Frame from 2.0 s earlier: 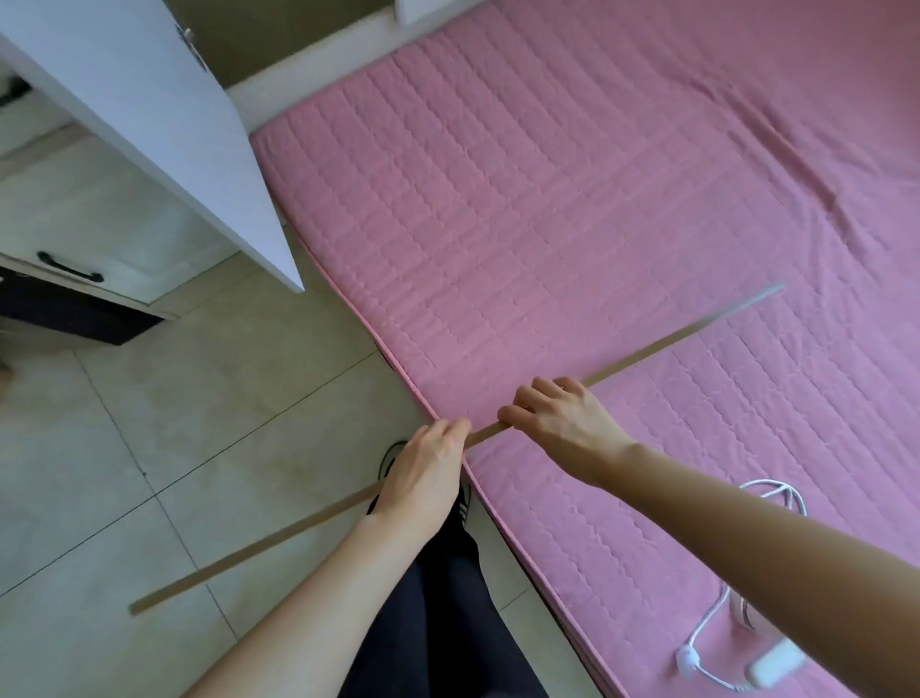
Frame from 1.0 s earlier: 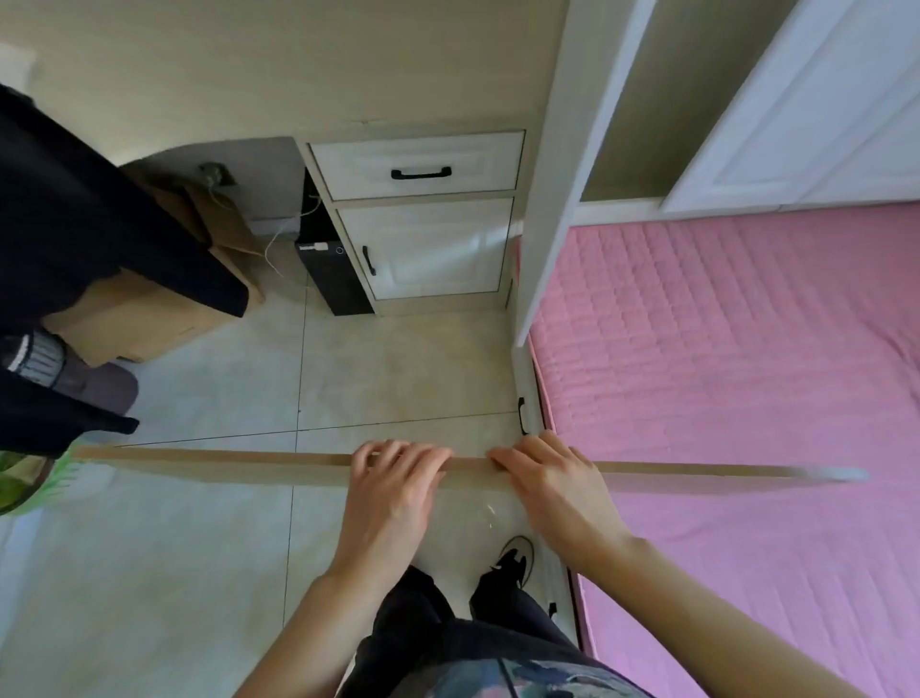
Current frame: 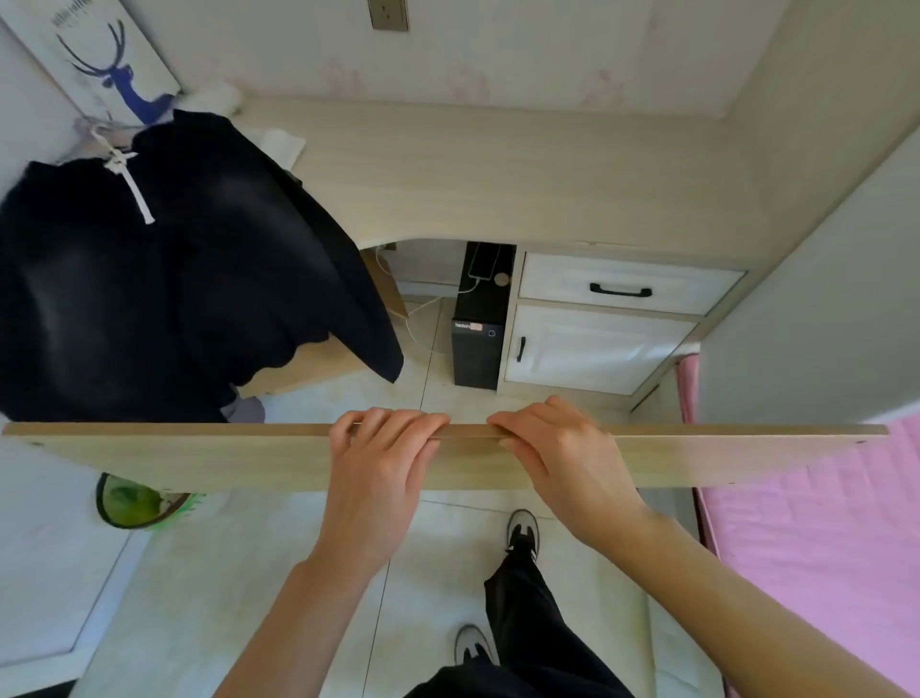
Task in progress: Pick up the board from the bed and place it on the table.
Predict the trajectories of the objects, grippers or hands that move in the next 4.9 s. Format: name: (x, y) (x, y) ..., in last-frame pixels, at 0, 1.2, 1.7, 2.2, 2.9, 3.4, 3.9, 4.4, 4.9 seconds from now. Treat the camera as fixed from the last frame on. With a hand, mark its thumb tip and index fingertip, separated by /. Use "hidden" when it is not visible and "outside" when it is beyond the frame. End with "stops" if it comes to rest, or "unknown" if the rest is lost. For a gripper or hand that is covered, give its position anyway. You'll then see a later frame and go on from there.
long wooden board: (463, 455) (514, 67) (471, 45) (472, 62) (487, 70) (487, 91) (482, 136) (483, 148) (484, 146)
left hand: (431, 435)/(443, 421) (489, 75)/(495, 74) (458, 61)/(466, 58) (463, 79)/(472, 79) (471, 87)/(476, 85) (455, 146)/(452, 105) (451, 171)/(443, 154) stops
right hand: (511, 438)/(494, 422) (540, 84)/(533, 77) (505, 67)/(499, 63) (508, 78)/(499, 76) (514, 85)/(504, 85) (504, 96)/(503, 89) (488, 148)/(498, 133) (485, 161)/(496, 149) (498, 182)/(500, 168)

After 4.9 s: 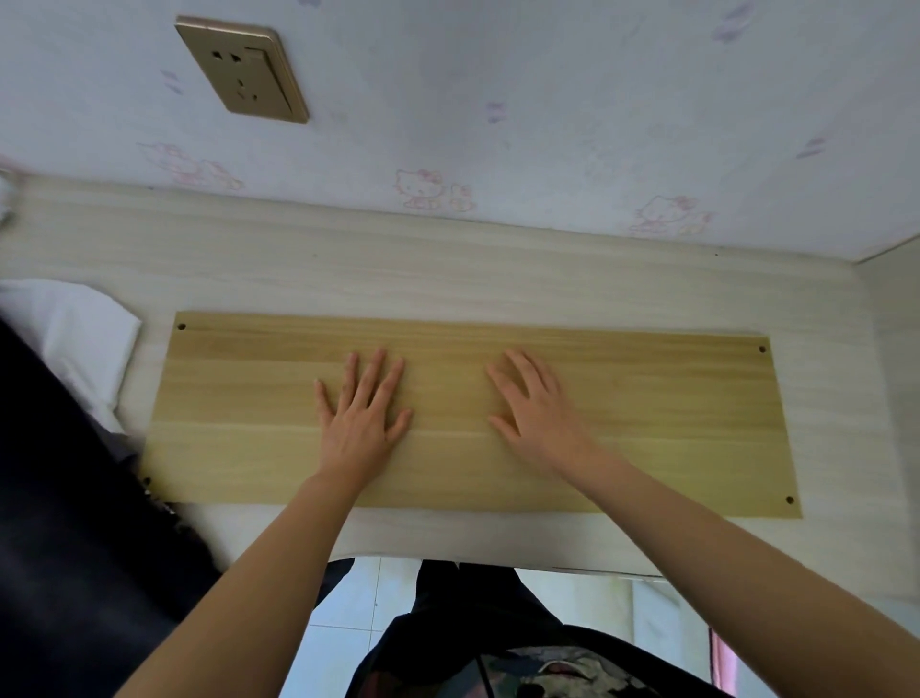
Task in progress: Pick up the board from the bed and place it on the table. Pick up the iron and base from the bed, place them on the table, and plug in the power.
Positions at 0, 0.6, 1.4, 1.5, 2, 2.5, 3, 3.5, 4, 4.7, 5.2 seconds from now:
left hand: (407, 409)/(396, 360) (363, 438)/(346, 394) (343, 422)/(328, 378) (342, 421)/(327, 378) (353, 429)/(341, 392) (459, 492)/(476, 464) (571, 650)/(590, 626) outside outside outside outside
right hand: (491, 420)/(494, 370) (544, 457)/(567, 404) (523, 446)/(551, 395) (522, 447)/(550, 396) (542, 458)/(564, 411) (544, 535)/(567, 506) outside outside outside outside outside

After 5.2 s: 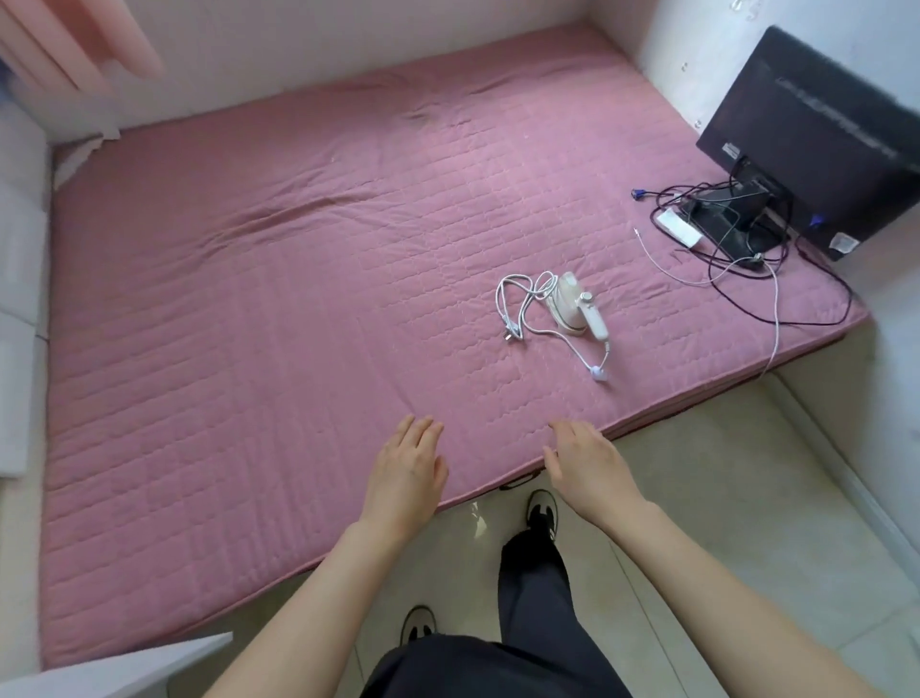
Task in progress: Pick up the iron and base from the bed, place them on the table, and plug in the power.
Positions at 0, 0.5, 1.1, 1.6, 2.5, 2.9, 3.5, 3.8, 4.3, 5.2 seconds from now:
small white handheld iron: (578, 304) (578, 304) (578, 304) (578, 304) (578, 304) (578, 304) (578, 303) (577, 311) (575, 312) (602, 294)
white power cord with plug: (523, 302) (523, 302) (523, 302) (522, 300) (515, 329) (505, 346) (510, 325) (516, 323) (546, 318) (546, 340)
left hand: (435, 461)/(435, 429) (502, 359)/(494, 347) (495, 328)/(488, 320) (521, 285)/(495, 280) (511, 324)/(499, 314) (510, 340)/(507, 340) (512, 309)/(510, 313) (507, 311)/(511, 312) (555, 314)/(555, 318) (551, 325)/(547, 329)
right hand: (548, 447)/(554, 434) (591, 342)/(592, 335) (561, 337)/(563, 333) (558, 350)/(551, 336) (552, 360)/(545, 355) (547, 360)/(543, 361) (590, 312)/(590, 305) (584, 311)/(595, 315) (583, 323)/(586, 326) (631, 305)/(634, 310)

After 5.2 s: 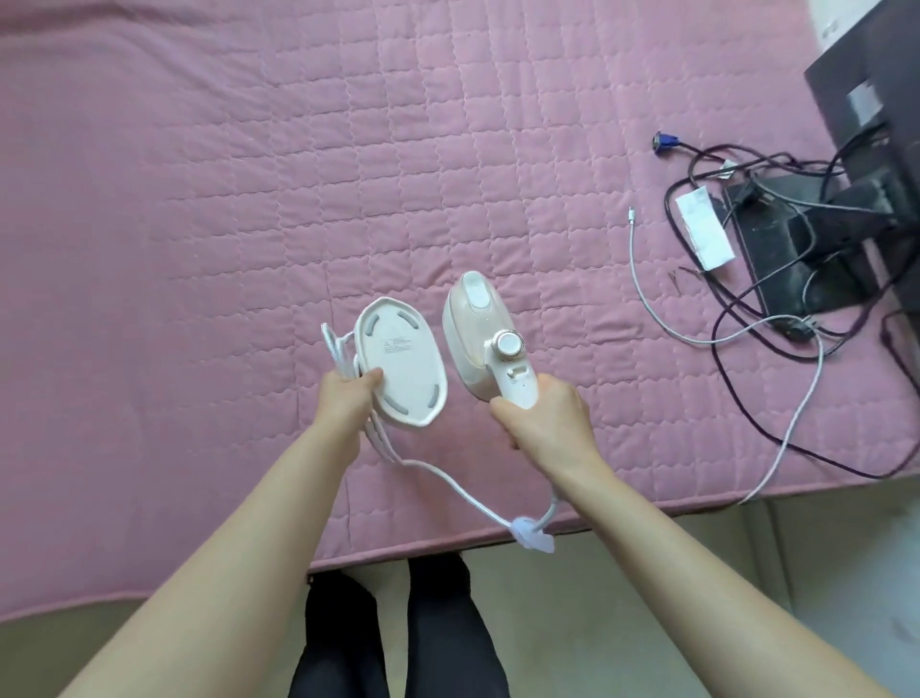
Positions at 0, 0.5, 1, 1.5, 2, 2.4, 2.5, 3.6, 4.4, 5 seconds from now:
small white handheld iron: (492, 343) (289, 400) outside hidden hidden hidden hidden hidden hidden hidden
white oval iron base: (401, 361) (37, 578) outside hidden hidden hidden hidden hidden hidden hidden
white power cord with plug: (359, 403) outside hidden hidden hidden hidden hidden hidden hidden hidden
left hand: (380, 375)/(379, 375) outside/(26, 633) outside unknown
right hand: (502, 407)/(512, 413) (252, 586)/(295, 583) outside unknown

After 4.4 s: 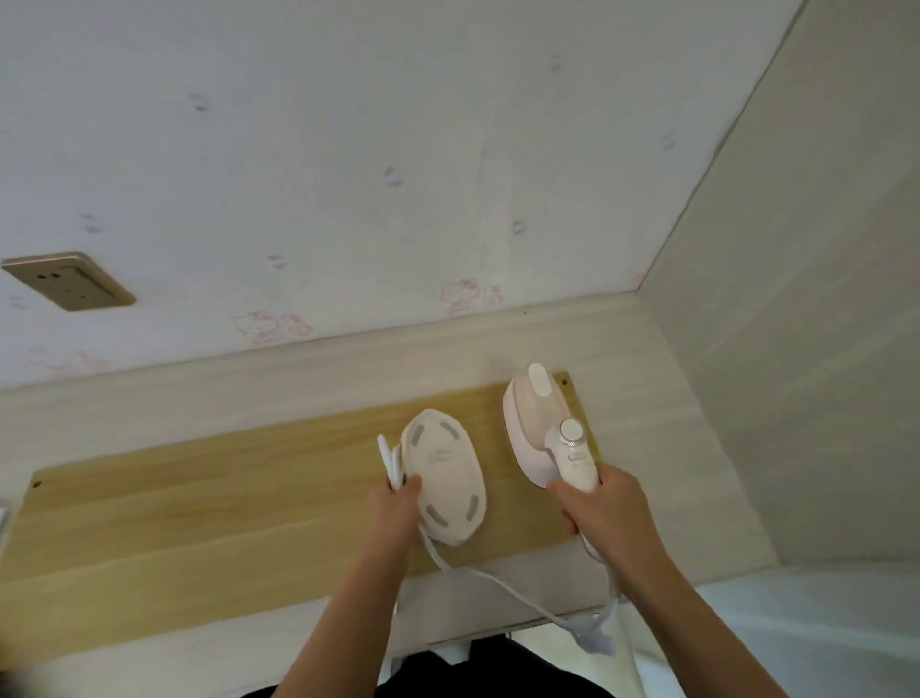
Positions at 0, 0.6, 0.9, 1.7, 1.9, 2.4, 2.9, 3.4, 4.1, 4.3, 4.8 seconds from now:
small white handheld iron: (552, 432) (569, 446) (561, 444) (513, 464) (511, 467) (521, 459) stops
white oval iron base: (444, 476) (494, 475) (487, 472) stops
white power cord with plug: (400, 489) (439, 492) (431, 482) (361, 503) (357, 504) (320, 485) (266, 502) (172, 501) (10, 567) outside outside
left hand: (417, 480)/(415, 479) (473, 475)/(455, 487) (445, 484)/(442, 488) (373, 475)/(383, 486) (369, 475)/(378, 486) (323, 448)/(334, 459) (250, 467)/(289, 467) (109, 502)/(145, 499) outside/(35, 511) outside outside
right hand: (557, 488)/(567, 501) (571, 493)/(581, 506) (565, 496)/(573, 506) (506, 523)/(518, 532) (505, 526)/(519, 534) (511, 479)/(534, 458) (333, 534)/(339, 545) (381, 406)/(379, 440) (56, 538)/(78, 496) (39, 541)/(73, 551) (162, 565)/(146, 580)

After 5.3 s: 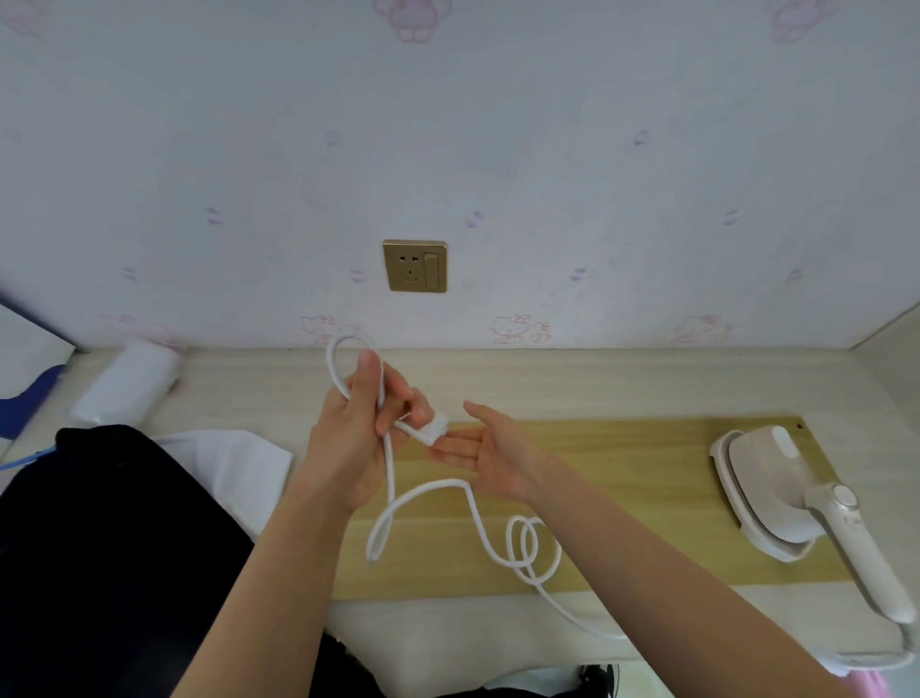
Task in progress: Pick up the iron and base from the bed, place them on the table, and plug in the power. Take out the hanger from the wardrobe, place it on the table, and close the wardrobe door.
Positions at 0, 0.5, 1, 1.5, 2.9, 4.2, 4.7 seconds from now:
white power cord with plug: (417, 486) (440, 496) (434, 483) (430, 463) (432, 441) (495, 462) (495, 462)
left hand: (380, 349)/(410, 394) (320, 380)/(395, 406) (400, 328)/(398, 316) (402, 309)/(396, 292) (403, 293)/(401, 277) outside outside
right hand: (456, 410)/(435, 440) (469, 353)/(474, 350) (416, 326)/(422, 319) (403, 308)/(414, 297) (417, 286)/(421, 283) outside outside

